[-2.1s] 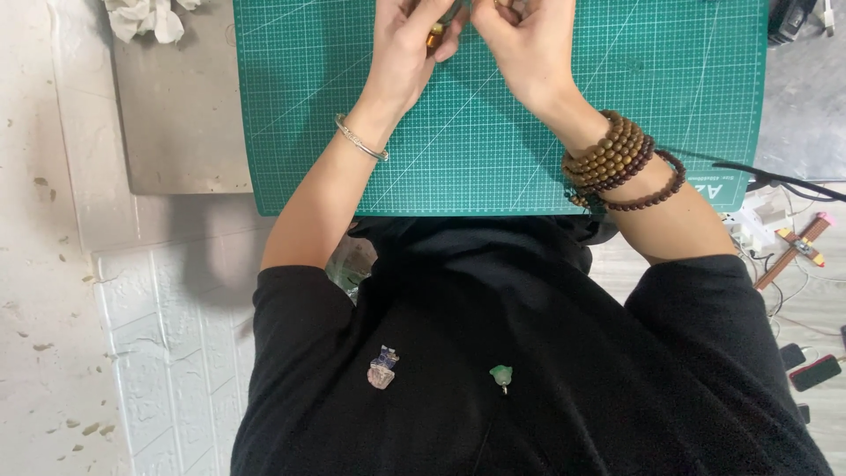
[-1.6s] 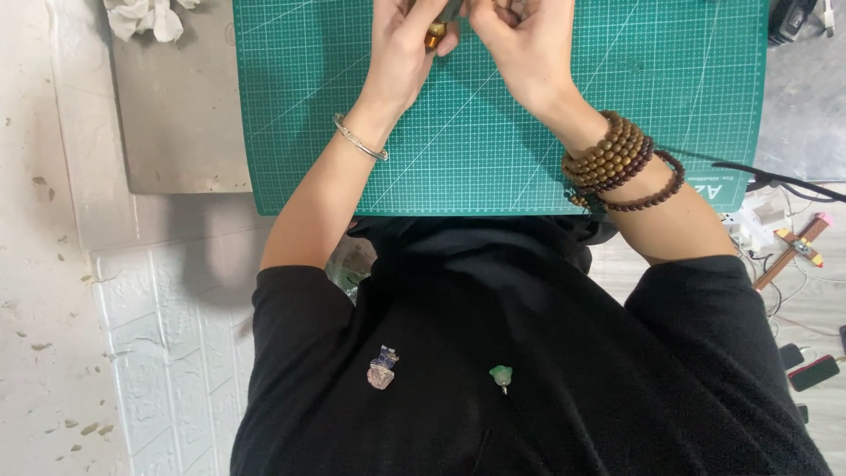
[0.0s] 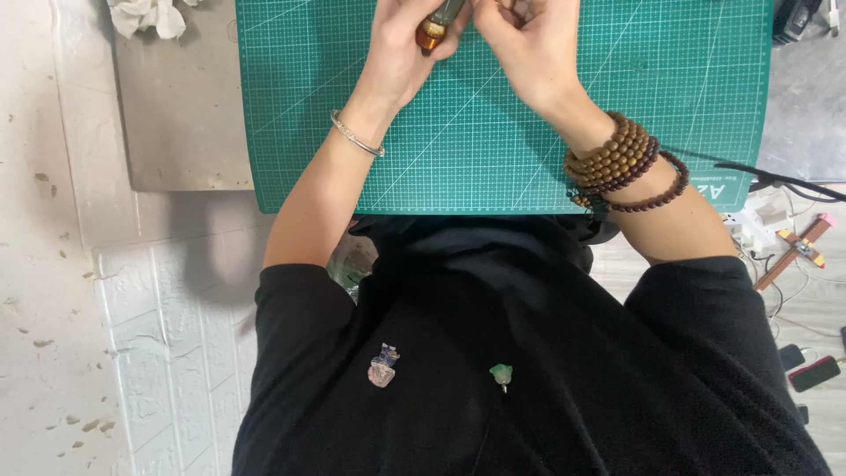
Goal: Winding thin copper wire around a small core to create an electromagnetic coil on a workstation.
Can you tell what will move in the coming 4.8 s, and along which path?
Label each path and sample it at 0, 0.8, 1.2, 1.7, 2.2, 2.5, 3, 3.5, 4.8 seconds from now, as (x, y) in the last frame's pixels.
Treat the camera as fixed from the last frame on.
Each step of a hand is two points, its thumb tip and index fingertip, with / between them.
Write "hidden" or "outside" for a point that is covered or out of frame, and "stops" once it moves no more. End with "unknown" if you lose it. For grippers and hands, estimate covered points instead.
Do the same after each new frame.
gray cylindrical core with copper wire winding: (442, 17) (436, 28) (446, 14) outside outside (443, 3) (443, 11) stops
left hand: outside/(462, 2) outside/(439, 16) outside/(453, 9) outside outside outside outside/(446, 4) outside/(447, 14) outside/(443, 12)
right hand: outside/(503, 23) outside/(508, 27) outside/(487, 22) outside/(465, 7) outside outside/(471, 3) outside/(516, 27) outside/(508, 28) outside/(508, 31)

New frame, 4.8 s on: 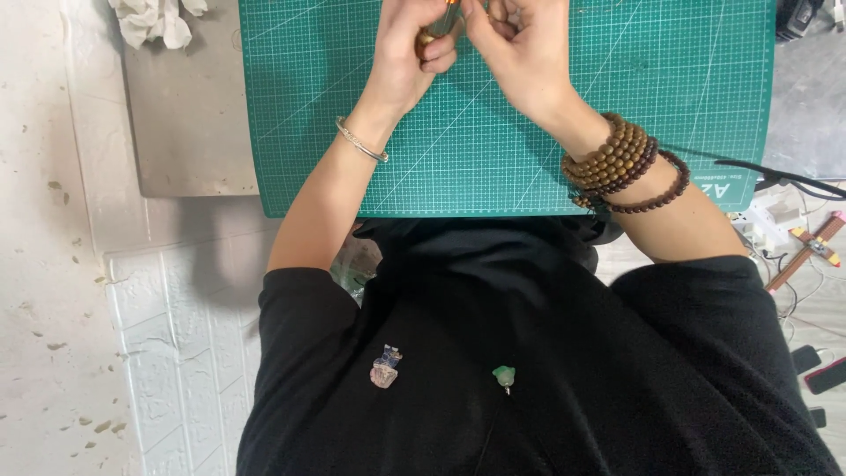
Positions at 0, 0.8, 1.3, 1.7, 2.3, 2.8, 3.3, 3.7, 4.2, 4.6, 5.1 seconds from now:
gray cylindrical core with copper wire winding: (442, 19) outside outside outside (442, 2) outside (439, 9) (440, 9) (432, 15) (433, 6) (439, 12)
left hand: (447, 2)/(440, 16) outside outside outside outside outside/(442, 8) outside outside/(439, 15) (441, 5)/(436, 9) (451, 9)/(438, 8) outside
right hand: outside/(506, 34) outside/(477, 13) outside/(473, 14) outside/(463, 6) outside/(465, 11) outside/(464, 20) outside/(469, 10) outside/(481, 23) outside/(464, 19) (455, 2)/(461, 25) outside/(462, 6)

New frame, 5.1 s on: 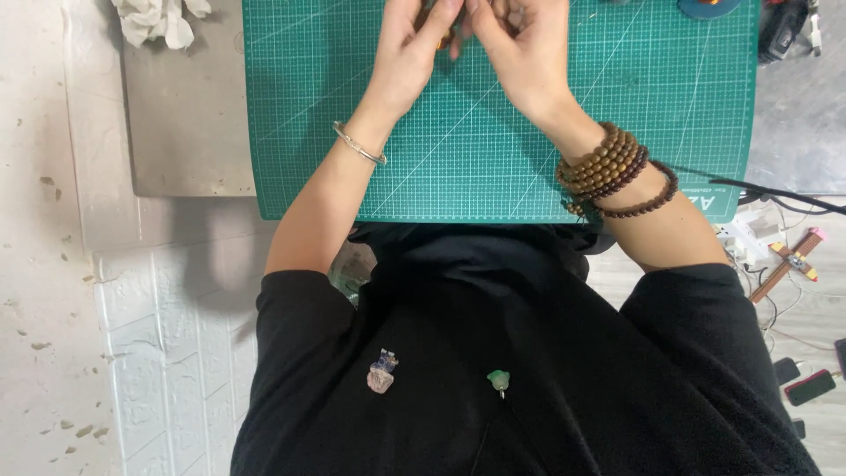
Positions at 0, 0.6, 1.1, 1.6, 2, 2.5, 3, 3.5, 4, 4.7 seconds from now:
gray cylindrical core with copper wire winding: (444, 21) (436, 12) (445, 21) (437, 26) (442, 24) (441, 25) (443, 30) stops
left hand: outside (452, 12)/(447, 16) outside outside outside outside/(455, 22) (455, 2)/(422, 32) outside/(419, 31) (449, 4)/(423, 28) outside/(443, 23)
right hand: outside/(467, 16) (461, 5)/(465, 27) outside/(470, 19) outside/(473, 15) outside/(490, 22) outside/(486, 22) (468, 3)/(503, 41) (472, 0)/(496, 36) (473, 2)/(499, 39) (469, 1)/(473, 23)

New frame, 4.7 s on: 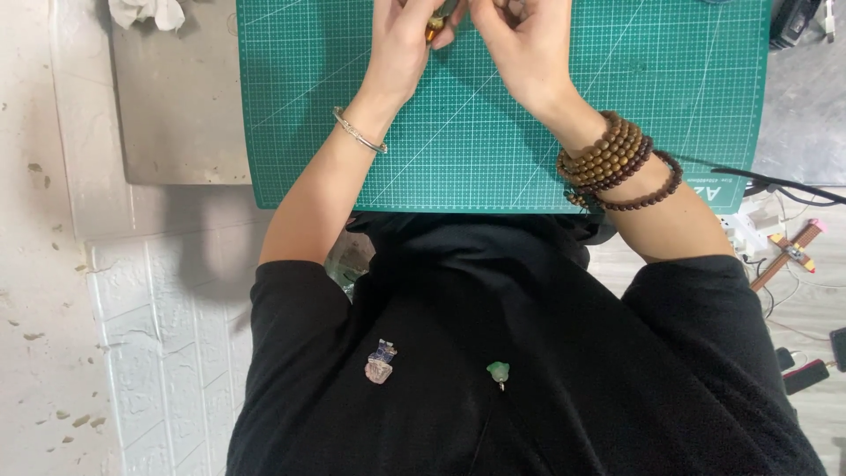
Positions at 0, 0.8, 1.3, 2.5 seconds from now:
left hand: outside/(446, 4) outside/(456, 1) outside/(438, 9) outside

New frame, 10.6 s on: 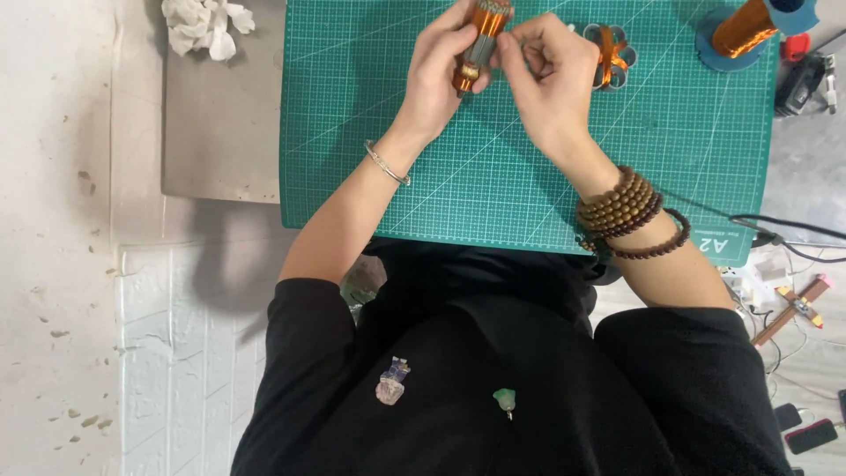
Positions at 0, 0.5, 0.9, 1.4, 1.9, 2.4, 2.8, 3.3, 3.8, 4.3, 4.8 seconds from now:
gray cylindrical core with copper wire winding: (481, 40) (478, 41) (479, 46) (483, 51) (481, 61) (481, 61) (481, 61) (489, 65) (485, 65) (486, 60) (480, 75)
left hand: (478, 26)/(508, 10) (481, 28)/(503, 16) (486, 45)/(514, 21) (485, 31)/(509, 30) (491, 38)/(505, 33) (486, 31)/(498, 52) (483, 31)/(488, 60) (491, 39)/(496, 61) (491, 55)/(464, 73) (487, 36)/(486, 50) (487, 45)/(499, 60)
right hand: (501, 34)/(502, 56) (497, 41)/(498, 56) (498, 42)/(506, 59) (503, 44)/(503, 60) (505, 42)/(491, 48) (505, 41)/(502, 67) (505, 45)/(510, 72) (512, 41)/(511, 59) (509, 52)/(508, 72) (505, 44)/(504, 66) (513, 46)/(524, 70)

